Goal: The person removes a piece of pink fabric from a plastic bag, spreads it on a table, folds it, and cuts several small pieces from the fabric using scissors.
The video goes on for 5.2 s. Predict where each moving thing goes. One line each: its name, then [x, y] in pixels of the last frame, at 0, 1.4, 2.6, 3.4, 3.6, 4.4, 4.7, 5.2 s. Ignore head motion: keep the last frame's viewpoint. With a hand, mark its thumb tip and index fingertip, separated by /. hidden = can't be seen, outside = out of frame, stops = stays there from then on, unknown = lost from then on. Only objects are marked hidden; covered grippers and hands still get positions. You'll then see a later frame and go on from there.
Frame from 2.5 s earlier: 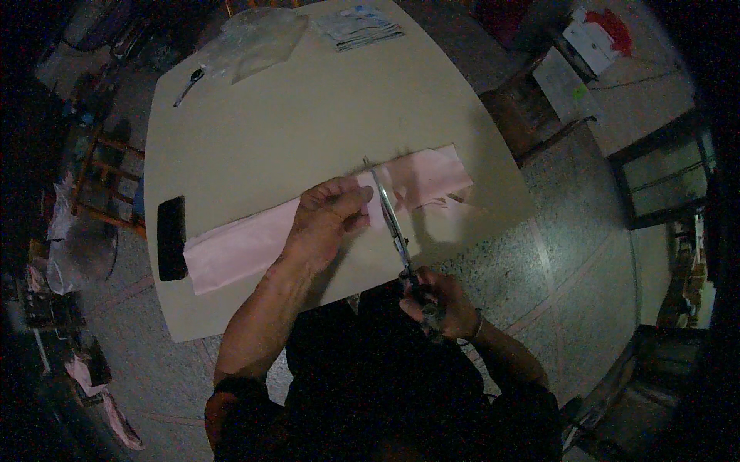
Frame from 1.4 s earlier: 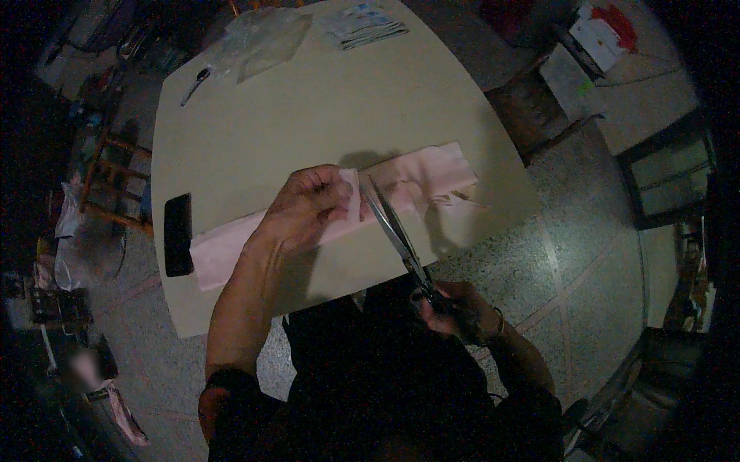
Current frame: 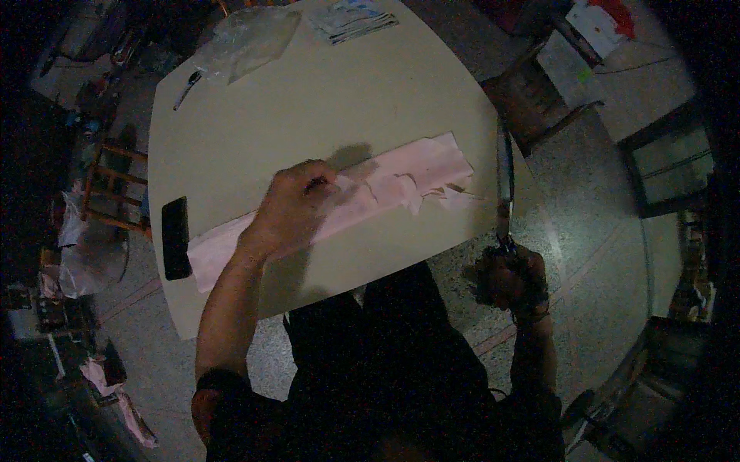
large metal scissors: [505, 219] [514, 226] [500, 226] [496, 248] [496, 253] [487, 240] [487, 226] [488, 225]
bunch of pink fabric scraps: [437, 196] [467, 192] [383, 119] stops
left hand: [331, 193]/[330, 189] [446, 200]/[455, 187] [420, 183]/[424, 176] [421, 174]/[425, 143] [419, 184]/[424, 148] stops
right hand: [505, 261]/[491, 251] [515, 259]/[506, 261] [502, 262]/[498, 262] [508, 285]/[497, 285] [505, 302]/[497, 292] [489, 289]/[493, 279] [490, 273]/[495, 266] [490, 267]/[498, 266]

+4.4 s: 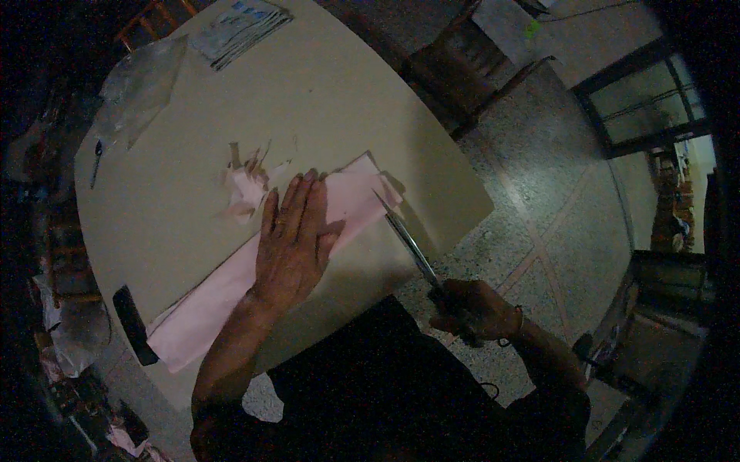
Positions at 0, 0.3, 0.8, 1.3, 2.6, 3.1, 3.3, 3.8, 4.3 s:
large metal scissors: [424, 266] [420, 251] [421, 251] [417, 249] [409, 238] [448, 260] [454, 260] [458, 257] [457, 248]
small pink fabric piece: hidden hidden hidden hidden [377, 180] [377, 180] [377, 180] [378, 182] [376, 156]
left hand: [332, 229]/[318, 186] [329, 233]/[317, 185] [330, 229]/[316, 185] [331, 233]/[316, 185] [330, 231]/[314, 186] [339, 190]/[332, 155] [358, 168]/[348, 141] [365, 168]/[360, 155] [366, 154]/[363, 142]
right hand: [434, 324]/[440, 308] [431, 310]/[438, 296] [430, 303]/[442, 296] [429, 305]/[438, 301] [424, 289]/[424, 279] [463, 313]/[456, 303] [466, 316]/[463, 305] [468, 315]/[468, 308] [462, 308]/[461, 299]

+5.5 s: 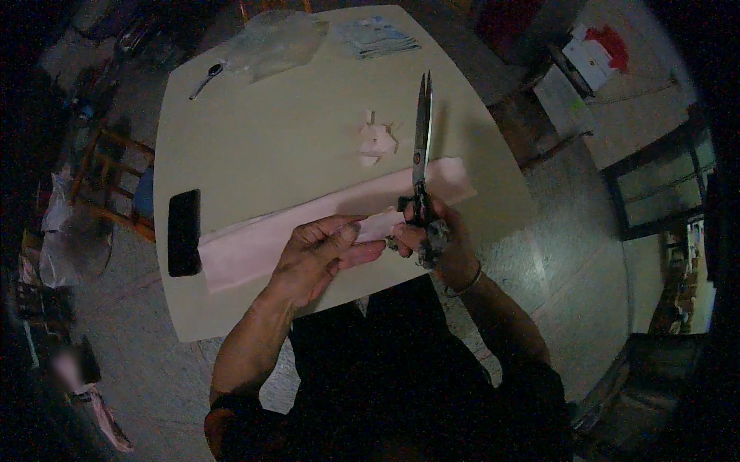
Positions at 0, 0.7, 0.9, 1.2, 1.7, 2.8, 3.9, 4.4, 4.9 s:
large metal scissors: [420, 176] [402, 156] [368, 147] [329, 169] [347, 132] [315, 220] [318, 206] [312, 156] [354, 149]
small pink fabric piece: [377, 226] [314, 231] [326, 241] [328, 243] [330, 189] [286, 177] [282, 178] [321, 232] [328, 217]
left hand: [349, 230]/[365, 223] [294, 228]/[304, 221] [304, 233]/[317, 227] [303, 230]/[319, 223] [303, 183]/[309, 182] [271, 180]/[274, 172] [268, 179]/[271, 174] [326, 242]/[331, 193] [338, 229]/[339, 209]
right hand: [399, 230]/[409, 219] [396, 215]/[393, 205] [377, 218]/[372, 204] [365, 254]/[348, 232] [367, 182]/[368, 171] [327, 261]/[340, 279] [321, 237]/[327, 254] [326, 228]/[336, 203] [337, 215]/[344, 196]

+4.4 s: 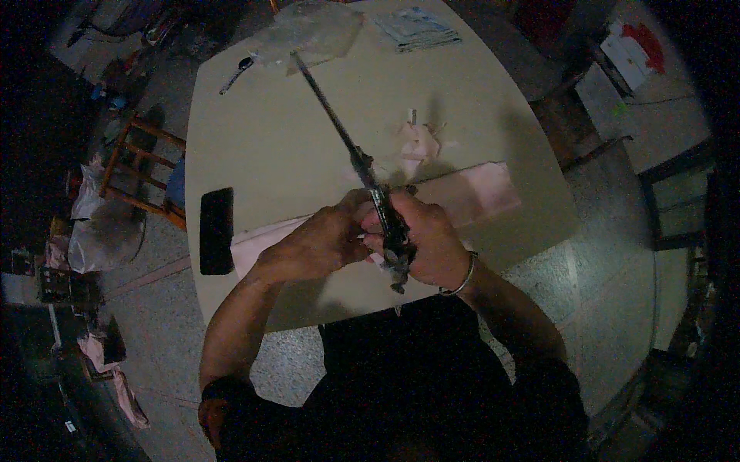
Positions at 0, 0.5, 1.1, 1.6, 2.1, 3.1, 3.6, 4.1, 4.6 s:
large metal scissors: [361, 164] [406, 160] [425, 189] [402, 293] [403, 291] [469, 243] [476, 233] [479, 267] [515, 274]
small pink fabric piece: [367, 240] [375, 228] [348, 210] [325, 216] [328, 222] [329, 194] [344, 151] [403, 107] [414, 132]
left hand: [371, 251]/[377, 201] [385, 239]/[387, 218] [348, 218]/[345, 218] [322, 217]/[320, 218] [326, 227]/[320, 225] [326, 201]/[326, 200] [347, 165]/[343, 155] [385, 117]/[387, 108] [433, 182]/[439, 158]
right hand: [373, 238]/[384, 213] [386, 227]/[394, 208] [437, 233]/[418, 249] [436, 329]/[416, 338] [442, 334]/[415, 339] [490, 285]/[455, 293] [497, 265]/[489, 277] [503, 321]/[504, 303] [518, 330]/[526, 316]

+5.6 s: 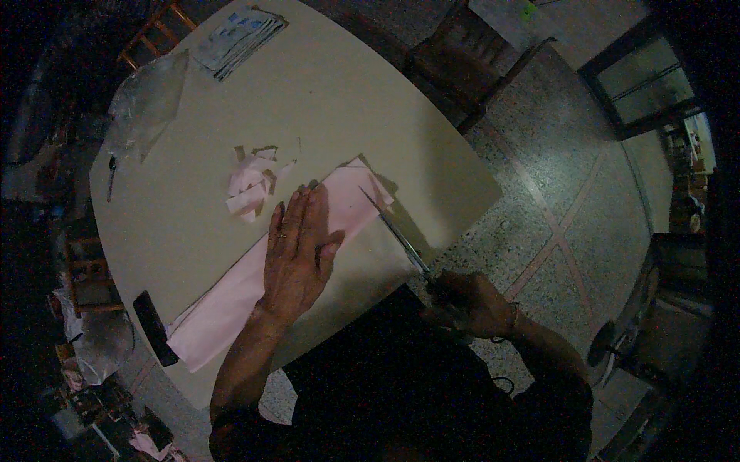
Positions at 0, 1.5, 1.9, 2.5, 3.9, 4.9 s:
large metal scissors: [414, 255] [407, 235] [402, 231] [402, 233] [462, 243] [401, 285]
small pink fabric piece: hidden hidden [373, 179] [373, 179] [374, 178] [281, 186]
left hand: [330, 242]/[317, 196] [337, 240]/[321, 195] [337, 240]/[324, 196] [334, 241]/[320, 198] [360, 162]/[349, 143] [268, 194]/[275, 179]
right hand: [427, 320]/[442, 303] [416, 289]/[430, 279] [412, 287]/[428, 276] [419, 286]/[424, 273] [472, 303]/[466, 292] [421, 347]/[418, 329]

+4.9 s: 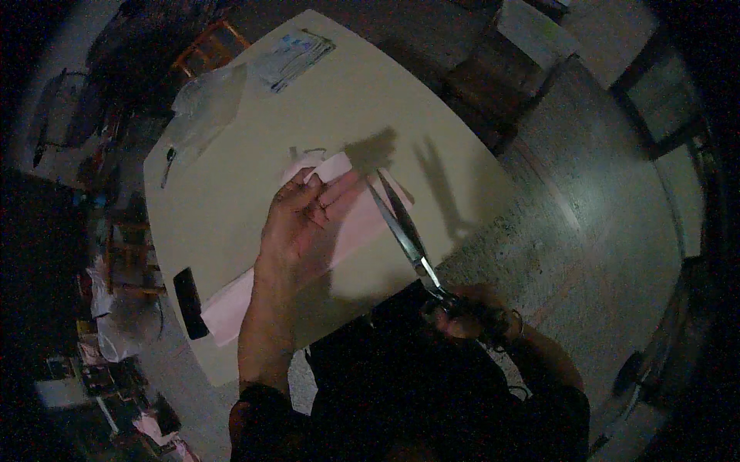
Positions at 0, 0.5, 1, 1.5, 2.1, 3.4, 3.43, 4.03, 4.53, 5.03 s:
large metal scissors: [423, 268] [379, 277] [364, 282] [357, 279] [422, 248] [371, 258] [373, 267] [374, 330] [379, 321] [375, 310]
small pink fabric piece: [330, 169] [295, 202] [276, 212] [296, 237] [309, 246] [324, 277] [317, 278] [285, 290] [288, 280] [309, 290]
left hand: [317, 177]/[323, 168] [287, 218]/[290, 203] [271, 225]/[280, 210] [290, 248]/[294, 235] [303, 249]/[305, 246] [340, 283]/[323, 255] [333, 283]/[316, 254] [291, 294]/[275, 259] [293, 289]/[278, 256] [309, 294]/[305, 267]
right hand: [438, 325]/[438, 311] [407, 335]/[411, 338] [391, 345]/[398, 338] [389, 337]/[385, 331] [433, 284]/[413, 291] [382, 312]/[386, 304] [391, 319]/[390, 312] [407, 345]/[416, 373] [414, 341]/[417, 363] [407, 342]/[418, 354]

